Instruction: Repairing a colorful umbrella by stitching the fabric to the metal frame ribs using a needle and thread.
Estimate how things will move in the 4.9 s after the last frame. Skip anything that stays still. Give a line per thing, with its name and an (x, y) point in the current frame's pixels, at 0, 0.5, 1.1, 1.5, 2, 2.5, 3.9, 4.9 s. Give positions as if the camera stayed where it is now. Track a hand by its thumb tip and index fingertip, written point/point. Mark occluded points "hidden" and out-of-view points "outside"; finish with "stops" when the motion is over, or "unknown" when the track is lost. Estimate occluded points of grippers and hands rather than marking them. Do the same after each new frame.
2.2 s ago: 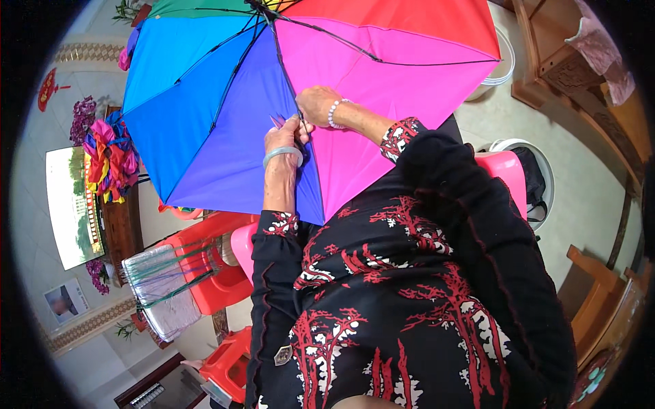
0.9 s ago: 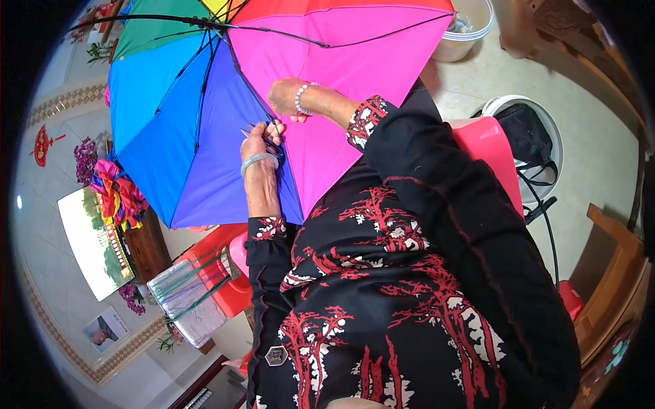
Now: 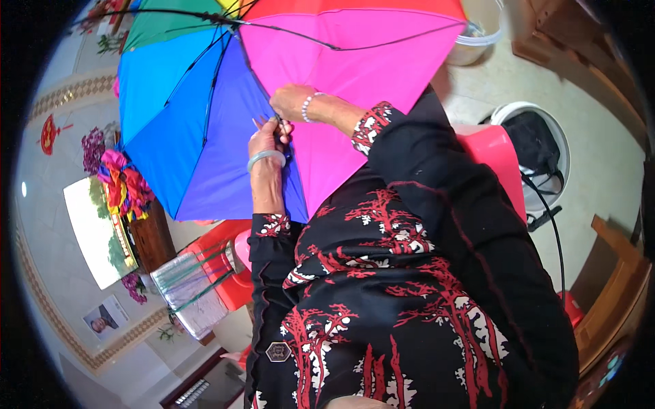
rainbow umbrella: (256, 77) (259, 86) (261, 84) (261, 86) (259, 86) (257, 82) (255, 80) (234, 71)
small thread snips: (259, 127) (266, 124) (265, 126) (265, 126) (260, 136) (262, 129) (264, 124) (223, 127)
sewing needle with thread: (277, 117) (237, 51) (285, 108) (281, 114) (292, 111) (291, 110) (236, 56) (246, 114)
left hand: (275, 118)/(281, 120) (282, 110)/(286, 117) (276, 116)/(283, 117) (278, 116)/(284, 118) (269, 124)/(276, 125) (272, 119)/(280, 120) (279, 113)/(281, 115) (230, 113)/(237, 113)
right hand: (283, 109)/(286, 111) (245, 41)/(248, 51) (296, 102)/(297, 101) (285, 111)/(290, 110) (307, 115)/(301, 102) (305, 112)/(303, 103) (238, 54)/(246, 60) (256, 112)/(255, 108)

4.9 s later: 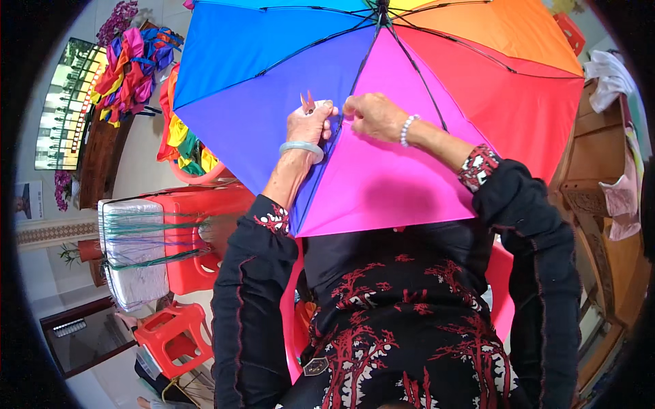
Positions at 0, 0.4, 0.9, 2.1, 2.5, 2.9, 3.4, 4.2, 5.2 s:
small thread snips: (308, 105) (309, 108) (325, 110) (302, 103) (302, 106) (321, 107) (335, 108) (330, 121) (345, 119)
sewing needle with thread: (342, 113) (344, 106) (386, 86) (337, 122) (339, 114) (368, 68) (383, 62) (352, 115) (350, 113)
left hand: (329, 100)/(331, 104) (329, 108)/(328, 113) (337, 119)/(329, 120) (326, 100)/(325, 104) (322, 102)/(323, 108) (338, 112)/(335, 119) (345, 114)/(340, 116) (330, 134)/(326, 125) (336, 124)/(333, 128)
right hand: (354, 120)/(353, 115) (353, 104)/(351, 105) (393, 75)/(396, 76) (342, 117)/(346, 120) (345, 92)/(343, 95) (372, 62)/(369, 64) (391, 58)/(383, 59) (359, 113)/(364, 110) (356, 113)/(360, 111)

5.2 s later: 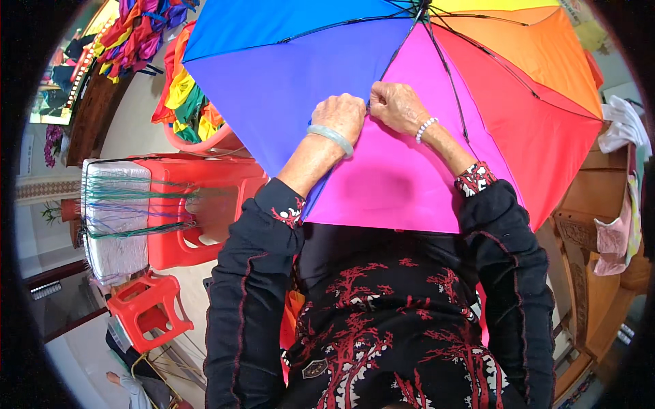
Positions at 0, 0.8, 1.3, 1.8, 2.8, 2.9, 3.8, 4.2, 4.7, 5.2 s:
rainbow umbrella: (401, 66) (414, 58) (407, 35) (406, 28) (406, 35) (407, 35) (414, 53) (406, 68) (399, 79) (393, 71)
small thread snips: (364, 106) (327, 107) (387, 109) (394, 99) (394, 112) (391, 111) (392, 118) (368, 117) (359, 118) (355, 117)
sewing needle with thread: (370, 101) hidden hidden hidden hidden hidden hidden (402, 106) (387, 111) (389, 118)
left hand: (355, 110)/(350, 113) (322, 116)/(316, 110) (384, 125)/(375, 120) (383, 113)/(383, 113) (391, 121)/(383, 122) (391, 122)/(384, 122) (390, 128)/(391, 133) (379, 124)/(380, 134) (371, 123)/(374, 132) (370, 118)/(375, 127)
right hand: (377, 103)/(382, 101) (596, 95)/(591, 92) (549, 136)/(551, 144) (545, 130)/(546, 137) (555, 138)/(556, 143) (556, 139)/(558, 145) (518, 55)/(512, 62) (411, 106)/(410, 112) (395, 121)/(394, 116) (384, 127)/(385, 126)

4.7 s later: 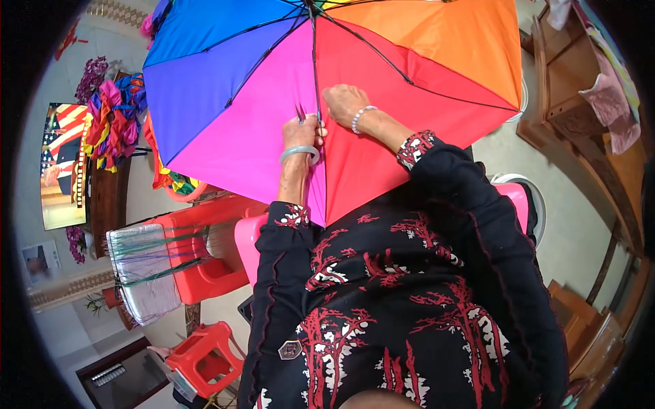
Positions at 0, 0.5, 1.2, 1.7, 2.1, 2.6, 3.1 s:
rainbow umbrella: (317, 66) (310, 63) (303, 41) (311, 54) (316, 74) (306, 72) (303, 71)
small thread snips: (301, 116) (299, 116) (312, 110) (300, 117) (289, 122) (276, 123) (276, 121)
sewing needle with thread: (324, 98) (328, 103) (334, 109) (329, 110) (326, 110) (312, 116) (304, 117)
left hand: (313, 115)/(320, 121) (311, 111)/(320, 116) (318, 108)/(325, 113) (286, 129)/(299, 131) (304, 117)/(309, 120) (293, 117)/(297, 122) (291, 118)/(295, 123)
right hand: (334, 103)/(333, 99) (328, 112)/(330, 111) (339, 103)/(343, 104) (317, 113)/(325, 111) (334, 102)/(328, 108) (323, 108)/(319, 114) (313, 113)/(314, 125)

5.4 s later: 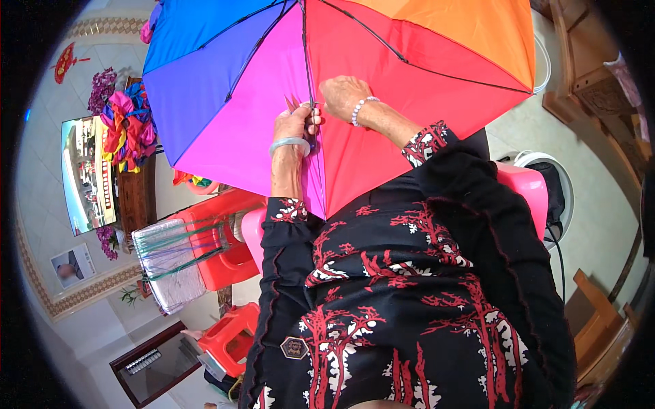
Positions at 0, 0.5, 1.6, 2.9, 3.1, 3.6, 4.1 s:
rainbow umbrella: hidden (313, 49) (309, 27) (306, 50) (308, 51) stops
right hand: (331, 96)/(333, 96) (317, 98)/(324, 102) (325, 94)/(333, 95) (324, 91)/(330, 96) (317, 85)/(324, 88) (326, 97)/(330, 103) (326, 90)/(330, 93)

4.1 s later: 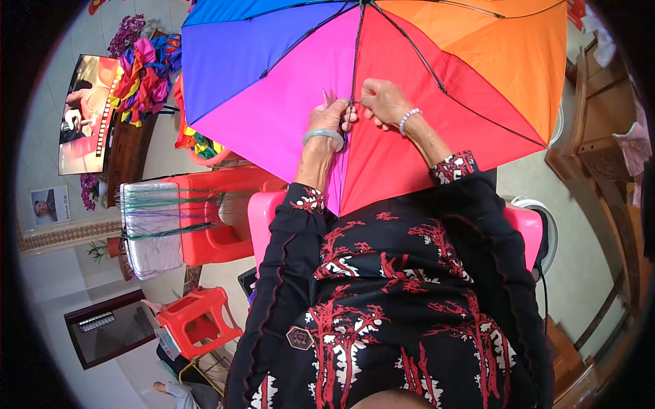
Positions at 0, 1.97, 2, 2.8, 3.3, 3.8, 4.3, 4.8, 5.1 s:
rainbow umbrella: (358, 59) (362, 53) (364, 54) (366, 43) (362, 46) (362, 46) (364, 44) stops
small thread snips: (330, 99) (335, 82) (338, 84) (351, 77) (317, 74) (317, 77) (336, 77) (343, 80) (340, 81)
sewing needle with thread: (357, 101) (383, 74) (385, 74) (391, 33) (346, 90) (347, 85) (367, 56) (390, 37) (363, 76)
left hand: (347, 99)/(349, 104) (354, 89)/(350, 98) (354, 91)/(349, 99) (354, 84)/(345, 83) (339, 77)/(337, 83) (341, 75)/(339, 81) (354, 85)/(351, 90) (350, 88)/(347, 88) (342, 94)/(337, 94)
right hand: (363, 97)/(366, 100) (375, 74)/(376, 78) (379, 71)/(381, 76) (399, 27)/(396, 30) (355, 94)/(355, 90) (349, 75)/(349, 76) (371, 53)/(370, 54) (397, 31)/(395, 34) (364, 70)/(369, 68)

